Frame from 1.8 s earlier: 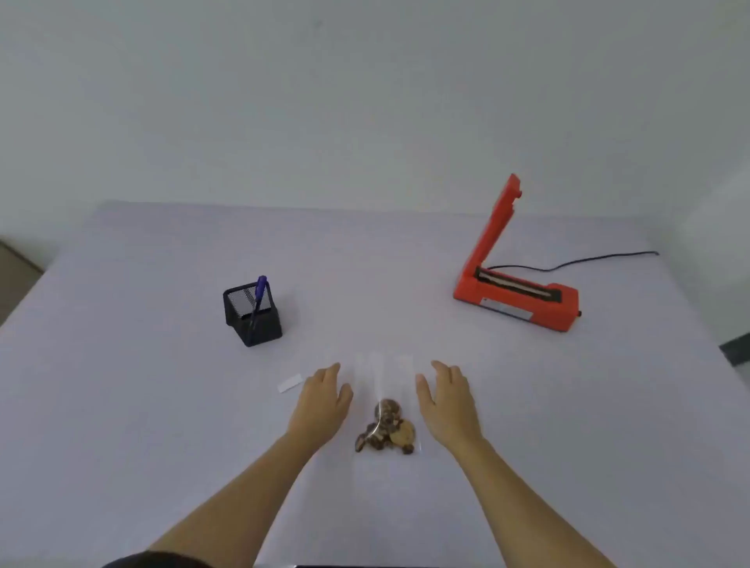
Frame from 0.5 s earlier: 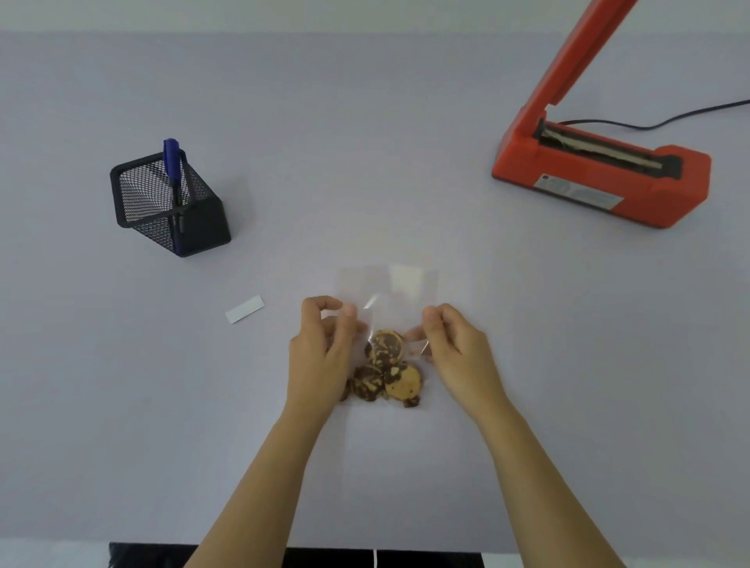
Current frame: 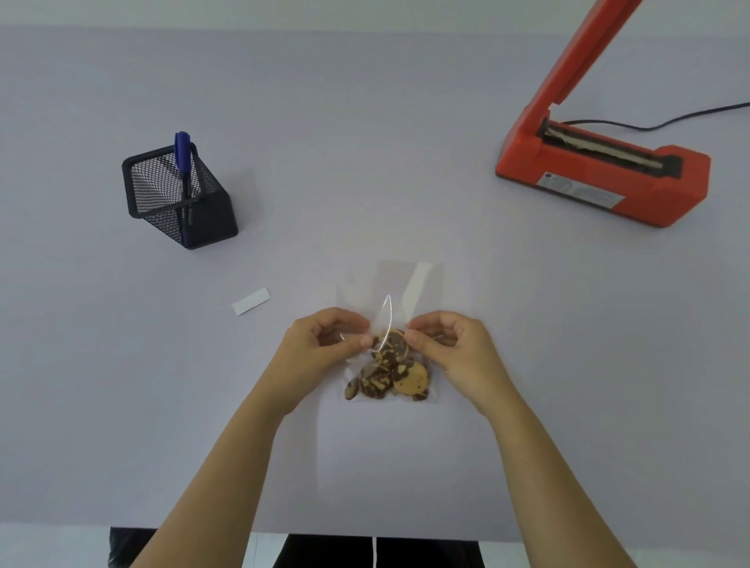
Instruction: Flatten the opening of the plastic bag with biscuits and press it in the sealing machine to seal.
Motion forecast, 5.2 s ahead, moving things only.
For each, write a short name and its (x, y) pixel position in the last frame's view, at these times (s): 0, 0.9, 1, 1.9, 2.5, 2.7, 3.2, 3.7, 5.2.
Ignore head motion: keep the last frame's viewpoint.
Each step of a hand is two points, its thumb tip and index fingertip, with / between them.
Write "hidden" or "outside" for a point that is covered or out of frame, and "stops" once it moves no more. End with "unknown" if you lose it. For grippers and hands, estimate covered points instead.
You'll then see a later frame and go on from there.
left hand: (375, 342)/(368, 330) (358, 357)/(361, 328) (357, 358)/(362, 328) (354, 367)/(362, 354) (351, 368)/(361, 359) (353, 364)/(363, 349) (361, 354)/(365, 320) (367, 355)/(383, 345) (368, 342)/(384, 335)
right hand: (403, 336)/(406, 327) (406, 365)/(406, 325) (407, 368)/(408, 323) (404, 367)/(402, 356) (402, 366)/(398, 353) (402, 364)/(397, 341) (405, 358)/(395, 334) (410, 362)/(403, 340) (412, 364)/(391, 333)

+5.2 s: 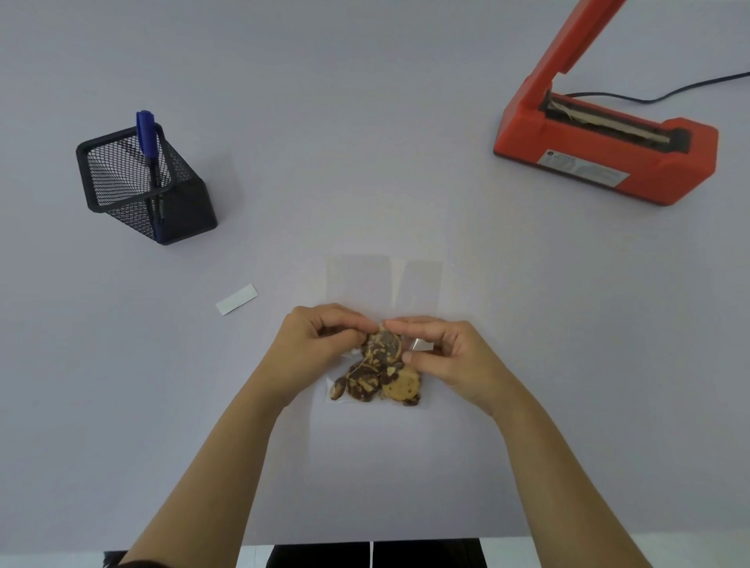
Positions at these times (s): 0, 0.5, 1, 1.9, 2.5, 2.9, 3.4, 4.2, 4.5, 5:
clear plastic bag of biscuits: (381, 351) (378, 355) (378, 356) (436, 314) (606, 245) (618, 196) (600, 197) (598, 198) (589, 198) (587, 195)
red heat sealer with hinged arm: (572, 39) (572, 39) (572, 39) (572, 39) (572, 39) (572, 39) (572, 39) (572, 39) (572, 39) (577, 7)
left hand: (358, 337)/(375, 330) (362, 340)/(375, 320) (359, 343)/(374, 312) (419, 257)/(458, 239) (587, 191)/(597, 175) (599, 146)/(597, 139) (581, 138)/(559, 145) (578, 148)/(573, 169) (575, 145)/(574, 162) (572, 141)/(574, 159)
right hand: (405, 359)/(382, 327) (396, 346)/(385, 324) (395, 350)/(386, 312) (490, 279)/(484, 244) (654, 214)/(653, 192) (654, 170)/(660, 153) (637, 169)/(636, 157) (668, 176)/(663, 169) outside outside

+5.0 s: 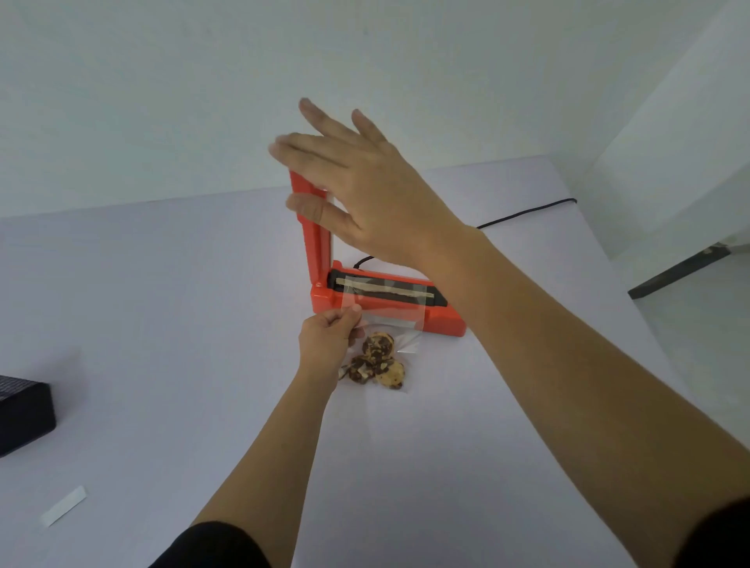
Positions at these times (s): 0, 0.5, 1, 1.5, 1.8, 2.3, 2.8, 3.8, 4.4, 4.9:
red heat sealer with hinged arm: (314, 228) (385, 272) (383, 282) (380, 284) (379, 283) (378, 283) (378, 282) (369, 235) (297, 211) (297, 211)
right hand: (291, 192)/(284, 154) (442, 268)/(444, 236) (436, 283)/(449, 247) (435, 283)/(447, 248) (435, 283)/(446, 248) (433, 283)/(444, 248) (433, 283)/(444, 248) (389, 236)/(374, 172) (460, 309)/(456, 244) (429, 321)/(454, 264)

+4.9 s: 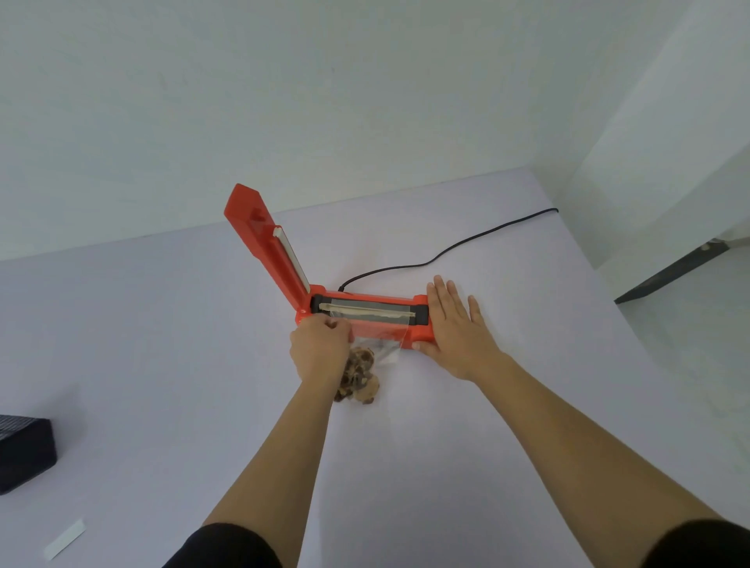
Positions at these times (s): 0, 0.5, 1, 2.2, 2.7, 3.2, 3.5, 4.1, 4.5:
left hand: (337, 326)/(345, 335) (340, 320)/(341, 331) (331, 314)/(332, 319) (334, 329)/(336, 327) (339, 333)/(334, 319) (338, 334)/(334, 313) (335, 335)/(333, 327) (417, 346)/(373, 327) (401, 353)/(375, 328)
right hand: (411, 339)/(434, 282) (411, 338)/(435, 281) (411, 338)/(434, 282) (409, 339)/(433, 281) (409, 338)/(432, 280) (409, 338)/(432, 281) (409, 339)/(432, 281) (421, 343)/(432, 280) (427, 345)/(433, 281)

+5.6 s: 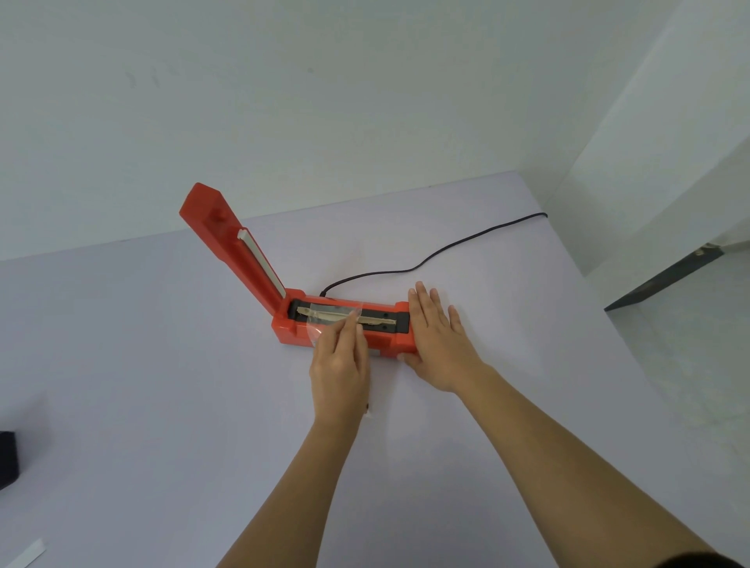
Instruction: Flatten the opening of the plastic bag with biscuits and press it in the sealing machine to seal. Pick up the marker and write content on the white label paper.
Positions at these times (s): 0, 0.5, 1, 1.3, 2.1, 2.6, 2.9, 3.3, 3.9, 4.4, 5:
clear plastic bag of biscuits: (337, 357) (328, 332) (305, 369) (280, 372) (192, 481) (171, 545) (171, 554) (181, 557) outside stops
left hand: (359, 330)/(353, 315) (324, 324)/(331, 350) (275, 325)/(292, 328) (247, 329)/(261, 326) (164, 427)/(185, 434) (136, 498)/(152, 505) (132, 506)/(141, 519) (144, 506)/(131, 523) outside outside outside
right hand: (396, 350)/(415, 286) (398, 348)/(417, 287) (395, 350)/(415, 287) (395, 351)/(415, 288) (263, 416)/(264, 404) (220, 487)/(216, 491) (215, 493)/(213, 496) (226, 497)/(234, 485) (28, 440)/(28, 435) outside outside

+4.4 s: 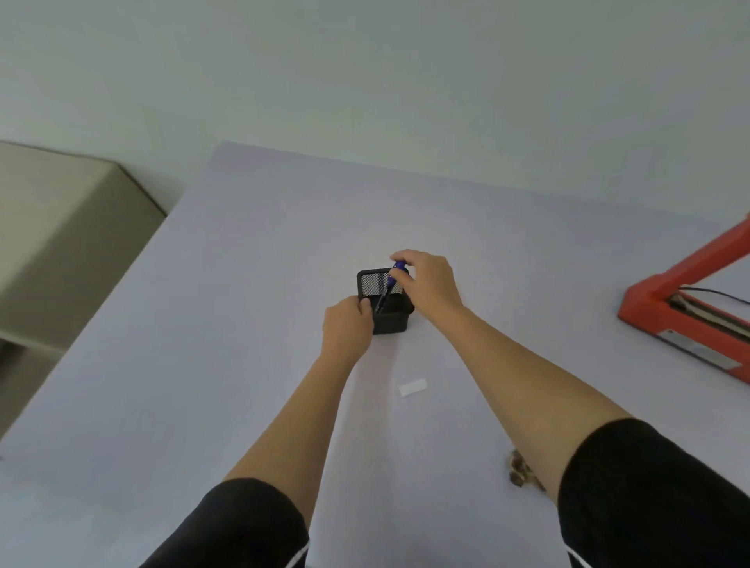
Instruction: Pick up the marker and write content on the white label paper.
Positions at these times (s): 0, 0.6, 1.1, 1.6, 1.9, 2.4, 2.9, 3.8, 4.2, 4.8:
blue marker: (389, 286) (463, 225) (551, 222) (519, 273) (510, 275) (484, 371) (456, 385) (448, 389) stops
small blue marker cap: hidden (426, 266) (498, 278) (451, 345) (374, 370) (343, 374) stops
left hand: (359, 297)/(363, 317) (425, 272)/(420, 255) (490, 278)/(490, 290) (436, 352)/(451, 372) (370, 376)/(378, 389) (345, 378)/(346, 375) (336, 389)/(320, 367) (401, 393)/(396, 382) (402, 390)/(397, 382) (399, 384)/(398, 381)
right hand: (393, 269)/(391, 256) (502, 180)/(499, 159) (550, 187)/(524, 245) (541, 245)/(517, 276) (491, 256)/(486, 282) (459, 345)/(451, 369) (428, 357)/(430, 383) (421, 361)/(424, 388) stops

